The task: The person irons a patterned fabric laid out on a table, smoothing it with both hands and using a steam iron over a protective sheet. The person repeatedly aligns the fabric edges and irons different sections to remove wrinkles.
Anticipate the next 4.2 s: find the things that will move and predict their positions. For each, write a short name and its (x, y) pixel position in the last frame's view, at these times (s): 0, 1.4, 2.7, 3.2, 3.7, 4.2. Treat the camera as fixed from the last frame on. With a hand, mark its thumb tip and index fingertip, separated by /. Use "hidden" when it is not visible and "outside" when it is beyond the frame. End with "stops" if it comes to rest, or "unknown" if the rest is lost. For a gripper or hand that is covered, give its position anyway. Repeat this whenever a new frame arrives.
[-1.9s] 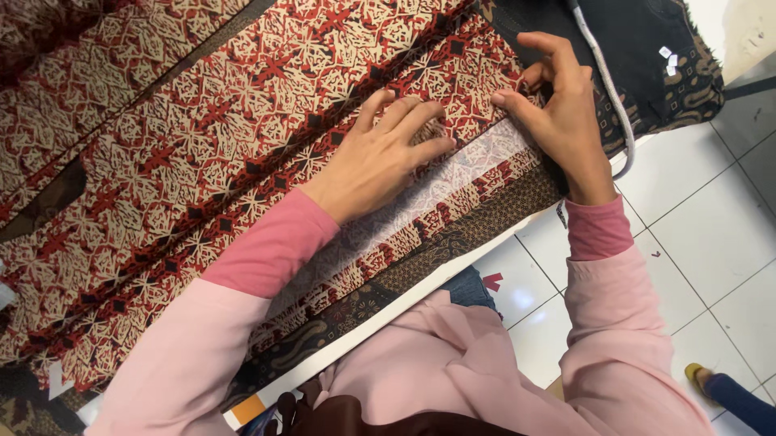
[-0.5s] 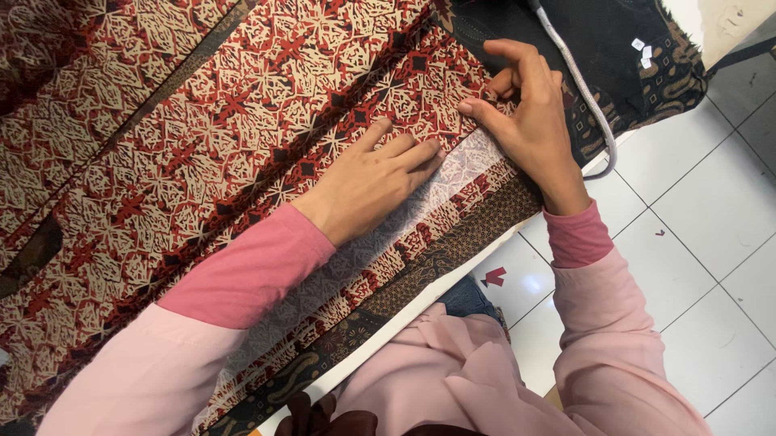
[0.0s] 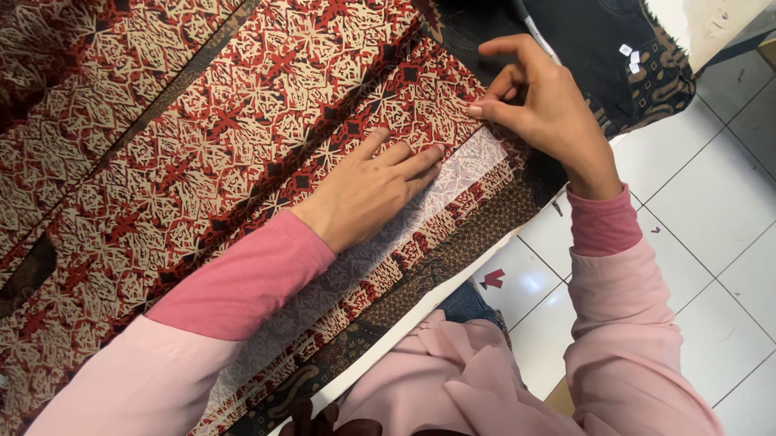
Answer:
steel steam iron with grey handle: hidden hidden hidden (493, 94) (431, 132) (438, 127)
red and cream batik fabric panel with white strip: (261, 194) (273, 207) (273, 207) (273, 207) (265, 234) (265, 234)
left hand: (399, 192)/(432, 165) (395, 199)/(437, 167) (411, 194)/(437, 168) (365, 209)/(362, 161) (358, 238)/(317, 193) (346, 263)/(313, 213)
right hand: (472, 111)/(484, 57) (483, 155)/(501, 107) unknown

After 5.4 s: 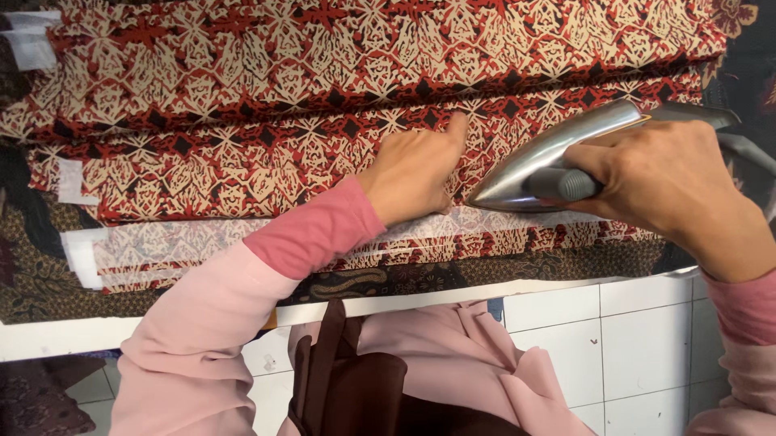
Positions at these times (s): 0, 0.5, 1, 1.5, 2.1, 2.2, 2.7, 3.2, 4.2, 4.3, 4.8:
steel steam iron with grey handle: (567, 160) (556, 158) (555, 156) (538, 159) (481, 166) (480, 165) (484, 167) (483, 167) (402, 182) stops
red and cream batik fabric panel with white strip: (364, 115) (367, 102) (363, 103) (364, 100) (378, 93) (378, 92) (385, 94) (386, 92) (351, 93) (359, 91) (362, 92)
left hand: (438, 202)/(445, 136) (390, 211)/(400, 146) (391, 207)/(386, 138) (385, 197)/(385, 124) (256, 228)/(257, 171) (279, 224)/(280, 164) (319, 210)/(316, 150) (319, 212)/(311, 144) (192, 224)/(193, 167) (217, 222)/(212, 162) (233, 214)/(216, 154)
right hand: (567, 201)/(586, 175) (556, 197)/(580, 168) (558, 193)/(570, 163) (539, 194)/(554, 161) (485, 198)/(513, 173) (484, 196)/(512, 171) (482, 195)/(517, 172) (487, 199)/(521, 174) (395, 208)/(440, 186) (396, 207)/(441, 183) (391, 213)/(435, 185)

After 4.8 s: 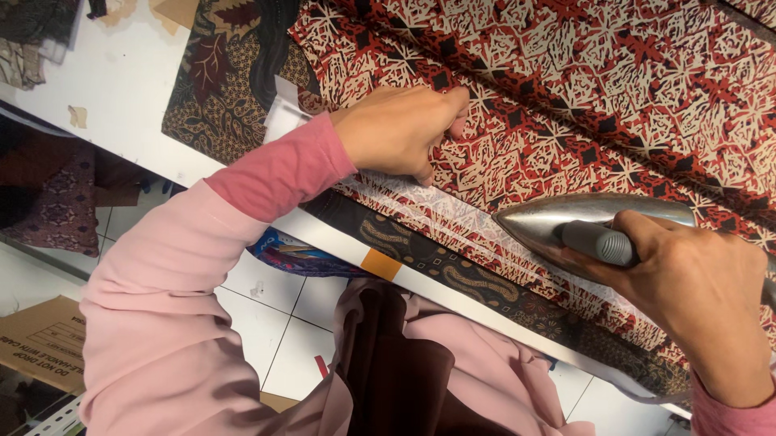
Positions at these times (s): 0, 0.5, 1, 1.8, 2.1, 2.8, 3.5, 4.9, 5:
steel steam iron with grey handle: (594, 230) (588, 230) (514, 205) (518, 209) (510, 207) (449, 185) (531, 200) outside outside
red and cream batik fabric panel with white strip: (588, 137) (587, 136) (564, 131) (567, 142) (565, 139) (557, 138) (642, 165) (655, 192) (631, 171)
left hand: (429, 180)/(451, 124) (418, 158)/(448, 97) (364, 160)/(391, 108) (357, 150)/(376, 91) (353, 148)/(376, 83) (333, 139)/(343, 81) (381, 185)/(376, 157) outside (517, 69)/(530, 54)
right hand: (571, 255)/(631, 254) (567, 252)/(627, 249) (491, 224)/(550, 217) (498, 229)/(553, 213) (490, 225)/(542, 212) (423, 198)/(475, 179) (528, 214)/(561, 187) outside outside

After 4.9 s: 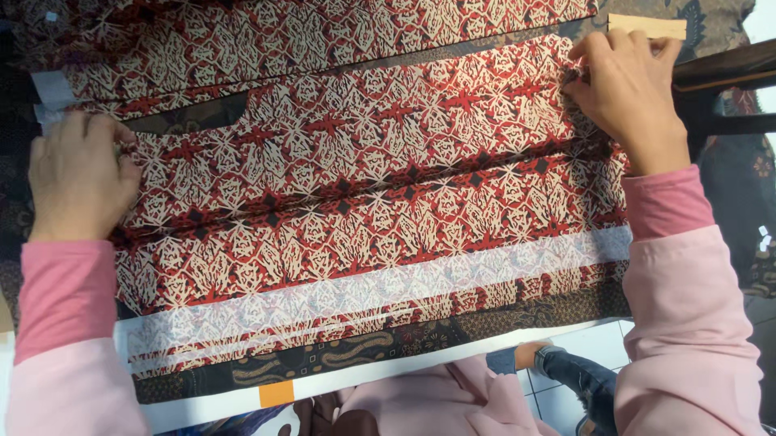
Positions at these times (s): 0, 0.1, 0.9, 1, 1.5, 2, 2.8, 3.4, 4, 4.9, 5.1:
red and cream batik fabric panel with white strip: (382, 194) (366, 186) (376, 178) (378, 179) (386, 177) (414, 173) (449, 163) (470, 156) (502, 147) (510, 142) (511, 143)
left hand: (136, 157)/(127, 139) (222, 181)/(218, 170) (379, 294)/(374, 284) (389, 299)/(380, 281) (376, 278)/(382, 260) (403, 253)/(389, 205) (530, 213)/(528, 171) (530, 212)/(544, 171) (552, 210)/(595, 208) (544, 214)/(598, 206) (544, 216)/(595, 208)
right hand: (571, 82)/(581, 61) (572, 107)/(578, 85) (492, 268)/(488, 247) (492, 265)/(488, 247) (538, 250)/(535, 232) (619, 199)/(645, 167) (612, 190)/(657, 157) (616, 193)/(664, 159) (622, 186)/(674, 158) (625, 186)/(675, 162) (644, 185)/(678, 158)

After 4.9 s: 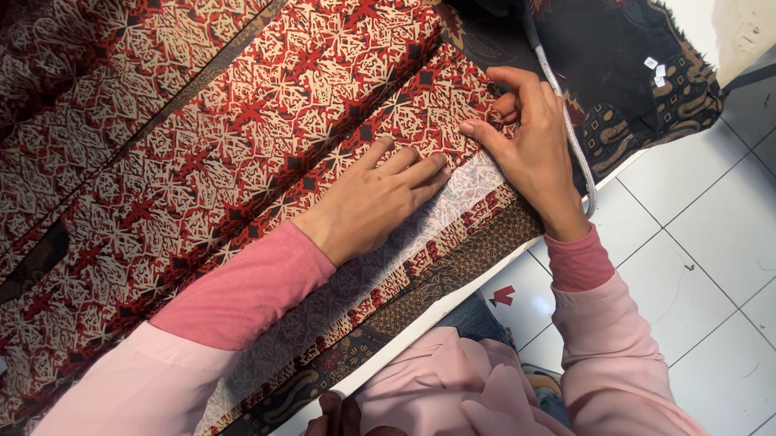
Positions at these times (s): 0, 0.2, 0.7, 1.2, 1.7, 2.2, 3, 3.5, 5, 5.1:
red and cream batik fabric panel with white strip: (249, 206) (245, 209) (250, 206) (268, 214) stops
left hand: (395, 207)/(442, 169) (397, 208)/(441, 171) (397, 208)/(446, 174) (399, 210)/(446, 175) (401, 210)/(448, 176) (397, 216)/(447, 179) (397, 211)/(436, 187) (404, 212)/(441, 182) stops
right hand: (464, 127)/(493, 75) (475, 120)/(493, 68) (497, 114)/(505, 68) (451, 197)/(465, 144) (458, 197)/(479, 144) (460, 202)/(481, 140) (459, 215)/(477, 142) (463, 223)/(459, 164) (452, 220)/(468, 156) (471, 198)/(496, 138)

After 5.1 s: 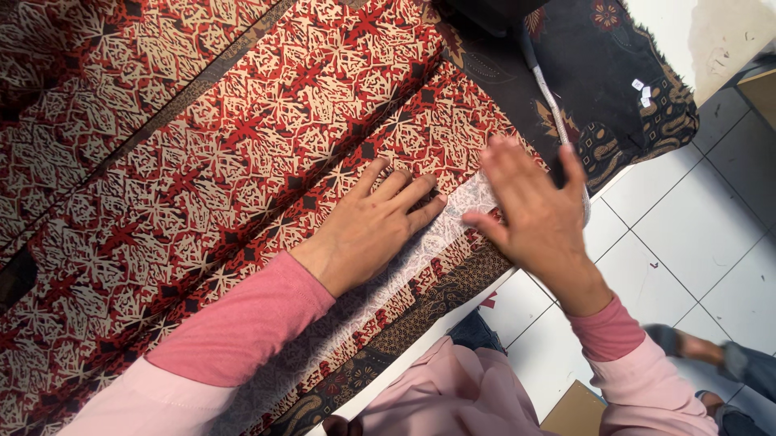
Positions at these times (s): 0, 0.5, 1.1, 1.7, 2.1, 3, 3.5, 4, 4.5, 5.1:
steel steam iron with grey handle: (495, 15) (495, 15) (540, 21) (491, 130) (476, 136) (463, 136) (467, 134) (442, 157) (396, 194) (403, 188)
red and cream batik fabric panel with white strip: (255, 223) (255, 223) (255, 223) (255, 223) (247, 257) (250, 256) (255, 252) (257, 253) (250, 255) (241, 255)
left hand: (400, 227)/(441, 194) (402, 228)/(440, 194) (406, 222)/(434, 194) (365, 229)/(358, 180) (372, 249)/(328, 203) (347, 284)/(312, 231) (351, 279)/(304, 230) (354, 282)/(303, 230) (278, 330)/(261, 287) (289, 331)/(251, 288)
right hand: (468, 208)/(493, 148) (452, 214)/(488, 133) (558, 17)/(567, 10) (519, 153)/(499, 117) (502, 156)/(489, 125) (502, 154)/(481, 123) (506, 151)/(488, 121) (478, 171)/(455, 143) (426, 209)/(412, 182) (431, 207)/(418, 176)

